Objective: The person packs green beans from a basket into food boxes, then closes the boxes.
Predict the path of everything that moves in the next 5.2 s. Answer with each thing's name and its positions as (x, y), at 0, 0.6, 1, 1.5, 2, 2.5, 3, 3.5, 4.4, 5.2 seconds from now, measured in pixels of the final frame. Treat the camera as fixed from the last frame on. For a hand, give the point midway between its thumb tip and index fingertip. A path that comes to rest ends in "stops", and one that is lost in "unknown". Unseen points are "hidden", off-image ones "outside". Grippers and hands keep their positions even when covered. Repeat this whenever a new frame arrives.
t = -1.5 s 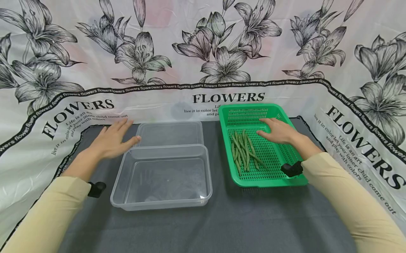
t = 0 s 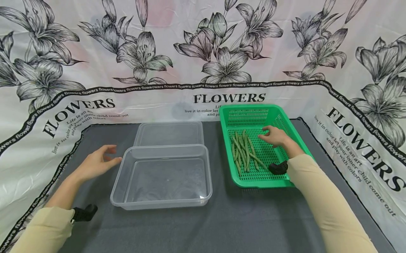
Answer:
green bean: (253, 152) (253, 152) (253, 152) (253, 151) (253, 150) (259, 143) (259, 138) (249, 131) (218, 132) (189, 147)
left hand: (124, 151) (125, 158) (128, 160) stops
right hand: (263, 132) (256, 137) (254, 143) (255, 147) (255, 147) (259, 137) (260, 131) (250, 125) (220, 126) (190, 139)

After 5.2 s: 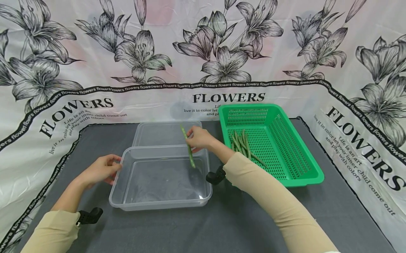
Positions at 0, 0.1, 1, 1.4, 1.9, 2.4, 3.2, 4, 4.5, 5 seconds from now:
green bean: (189, 148) (185, 149) (159, 167) (155, 171) (147, 178) (141, 182) stops
right hand: (190, 139) (186, 141) (161, 159) (158, 165) (152, 167) (155, 161) (166, 150) (197, 123) (226, 114) (243, 121)

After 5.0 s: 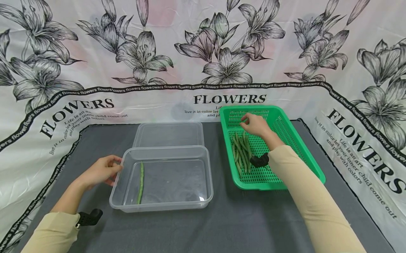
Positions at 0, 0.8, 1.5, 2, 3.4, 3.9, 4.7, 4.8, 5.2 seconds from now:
green bean: (249, 153) (249, 153) (250, 153) (249, 152) (244, 133) (233, 128) (204, 142) (200, 145) (186, 155)
right hand: (244, 122) (253, 136) (252, 143) (252, 144) (246, 123) (233, 119) (202, 134) (198, 137) (184, 146)

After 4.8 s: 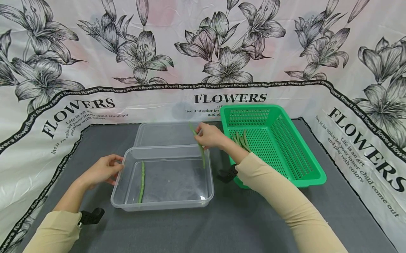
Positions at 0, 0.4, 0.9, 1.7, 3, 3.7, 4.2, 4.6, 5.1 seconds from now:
green bean: (200, 144) (187, 154) (173, 164) (158, 174) (153, 181) stops
right hand: (198, 136) (184, 145) (171, 155) (159, 165) (152, 166) (160, 157) (171, 147) (186, 136) (212, 122)

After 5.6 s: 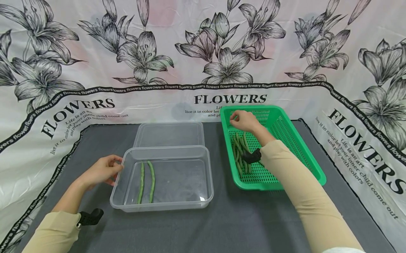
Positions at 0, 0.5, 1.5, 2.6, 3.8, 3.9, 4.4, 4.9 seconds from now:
green bean: (247, 148) (247, 148) (247, 148) (248, 148) (248, 128) (248, 127) (246, 126) (241, 121)
right hand: (234, 121) (243, 126) (248, 137) (251, 142) (251, 121) (251, 121) (249, 120) (243, 115)

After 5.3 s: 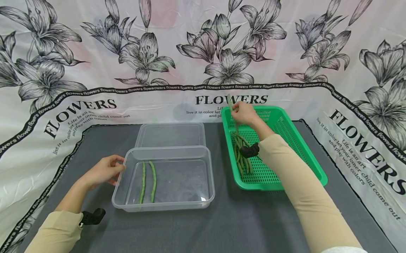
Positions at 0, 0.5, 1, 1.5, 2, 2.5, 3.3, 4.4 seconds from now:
green bean: (234, 117) (219, 119) (204, 124) (187, 134) (172, 151) (161, 164) (157, 176) (164, 181)
right hand: (235, 111) (221, 114) (206, 120) (188, 130) (173, 144) (161, 156) (162, 167) (167, 151)

